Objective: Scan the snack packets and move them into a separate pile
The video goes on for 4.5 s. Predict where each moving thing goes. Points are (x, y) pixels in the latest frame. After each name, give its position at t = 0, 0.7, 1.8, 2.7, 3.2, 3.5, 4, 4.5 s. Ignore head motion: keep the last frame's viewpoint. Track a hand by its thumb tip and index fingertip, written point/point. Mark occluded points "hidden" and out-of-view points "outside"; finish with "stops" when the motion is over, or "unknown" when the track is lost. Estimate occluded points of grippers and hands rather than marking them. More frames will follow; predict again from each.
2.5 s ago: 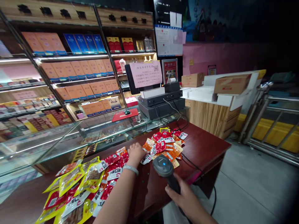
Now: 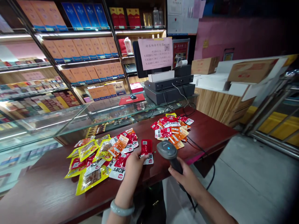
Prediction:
gray handheld barcode scanner: (170, 155) (148, 159) (182, 153) (167, 159) (185, 159) (185, 159) (179, 159) (177, 160)
red and white snack packet: (147, 151) (129, 149) (127, 152) stops
red and white snack packet: hidden (161, 134) (159, 129) (121, 141) (119, 144) stops
orange snack packet: hidden hidden hidden hidden (164, 136) (163, 136) (147, 137) (157, 143)
left hand: (147, 155)/(144, 150) (129, 152)/(128, 156) (158, 135)/(153, 133) (123, 140)/(108, 135) (165, 137)/(157, 138) (162, 138)/(156, 135) (148, 130)/(146, 129) (157, 144)/(145, 143)
right hand: (169, 167)/(169, 161) (149, 174)/(149, 168) (181, 165)/(179, 157) (168, 173)/(166, 163) (185, 172)/(183, 166) (186, 172)/(183, 165) (180, 172)/(178, 167) (177, 174)/(175, 167)

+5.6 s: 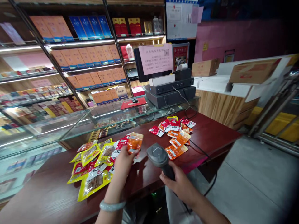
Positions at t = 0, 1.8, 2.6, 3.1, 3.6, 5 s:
gray handheld barcode scanner: (160, 159) (164, 158) (183, 162) (158, 155) (168, 157) (170, 157)
orange snack packet: (135, 143) hidden (112, 148) (112, 148) hidden hidden
orange snack packet: (180, 139) hidden (125, 145) (125, 145) hidden hidden
orange snack packet: (176, 151) (176, 151) (165, 146) (143, 147) (129, 142) (129, 142)
right hand: (161, 174)/(160, 168) (165, 172)/(163, 166) (184, 175)/(181, 166) (159, 169)/(160, 168) (169, 169)/(167, 163) (171, 171)/(169, 164)

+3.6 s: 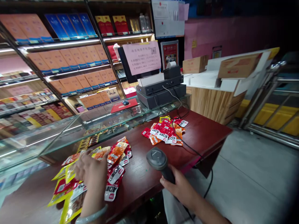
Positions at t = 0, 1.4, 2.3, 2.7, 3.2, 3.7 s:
gray handheld barcode scanner: (160, 164) (162, 164) (158, 163) (175, 160) (170, 149) (158, 152)
red and white snack packet: (149, 133) hidden (117, 145) (119, 143) (119, 143) hidden
red and white snack packet: hidden hidden (156, 130) (157, 129) (151, 131) (125, 138)
right hand: (161, 179)/(159, 170) (163, 180)/(162, 172) (159, 180)/(157, 170) (175, 174)/(173, 165) (169, 162)/(168, 156) (158, 167)/(158, 164)

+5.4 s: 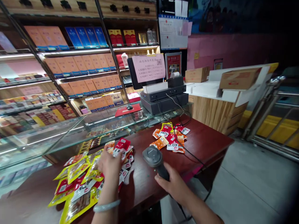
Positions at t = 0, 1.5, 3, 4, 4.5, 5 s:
gray handheld barcode scanner: (156, 161) (161, 158) (171, 148) (175, 153) (169, 149) (161, 150)
orange snack packet: (159, 143) hidden (130, 155) stops
red and white snack packet: (172, 142) (172, 142) (154, 139) (134, 144) hidden hidden
orange snack packet: hidden hidden hidden (158, 135) (152, 141) (124, 141)
right hand: (157, 177)/(156, 172) (162, 172)/(162, 166) (169, 159)/(168, 156) (175, 164)/(174, 156) (167, 160)/(167, 157) (162, 162)/(162, 159)

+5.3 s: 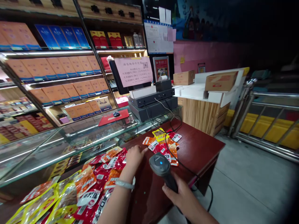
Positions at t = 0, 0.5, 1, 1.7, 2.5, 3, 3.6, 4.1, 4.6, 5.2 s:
gray handheld barcode scanner: (162, 170) (173, 170) (171, 171) (159, 174) (166, 168) (160, 181) (176, 174) (168, 171) (173, 171) (177, 169)
red and white snack packet: (156, 147) (159, 147) (147, 149) (111, 162) hidden hidden hidden hidden hidden hidden
orange snack packet: (149, 141) (149, 141) (149, 141) (149, 141) (148, 153) (129, 156) (130, 166) stops
red and white snack packet: hidden hidden hidden (164, 154) (164, 154) (164, 154) (162, 152) (150, 159) (116, 167) (116, 167)
left hand: (145, 148)/(140, 149) (160, 151)/(149, 145) (145, 151)/(140, 148) (139, 145)/(138, 139) (147, 157)/(141, 151) (135, 155)/(128, 152) (157, 158)/(154, 157) (144, 164)/(140, 166) (152, 153)/(146, 153) (160, 138)/(155, 138)
right hand: (163, 186)/(161, 175) (174, 185)/(172, 175) (171, 186)/(169, 176) (161, 190)/(159, 176) (164, 183)/(164, 173) (162, 201)/(160, 183) (177, 190)/(175, 178) (167, 188)/(166, 178) (174, 187)/(171, 174) (178, 185)/(175, 173)

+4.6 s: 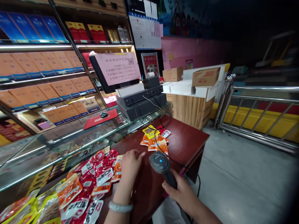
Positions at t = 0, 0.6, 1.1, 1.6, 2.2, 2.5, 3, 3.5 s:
gray handheld barcode scanner: (162, 167) (166, 164) (161, 163) (154, 172) (163, 178) (165, 174) (153, 176) (149, 181)
yellow snack packet: (150, 132) (150, 131) (139, 150) (128, 166) (103, 166) stops
orange snack packet: (153, 145) (153, 145) (153, 145) (153, 145) (153, 145) (148, 154) (135, 161) (99, 165)
left hand: (142, 152)/(137, 152) (150, 136)/(145, 136) (133, 152)/(130, 154) (124, 166)/(120, 168) (153, 154)/(143, 155) (147, 161)/(140, 153) (137, 170)/(135, 170) (103, 172)/(96, 177)
right hand: (163, 183)/(160, 170) (167, 180)/(164, 168) (160, 179)/(159, 169) (152, 191)/(151, 182) (166, 198)/(162, 182) (167, 193)/(164, 177) (153, 196)/(151, 182) (151, 201)/(149, 184)

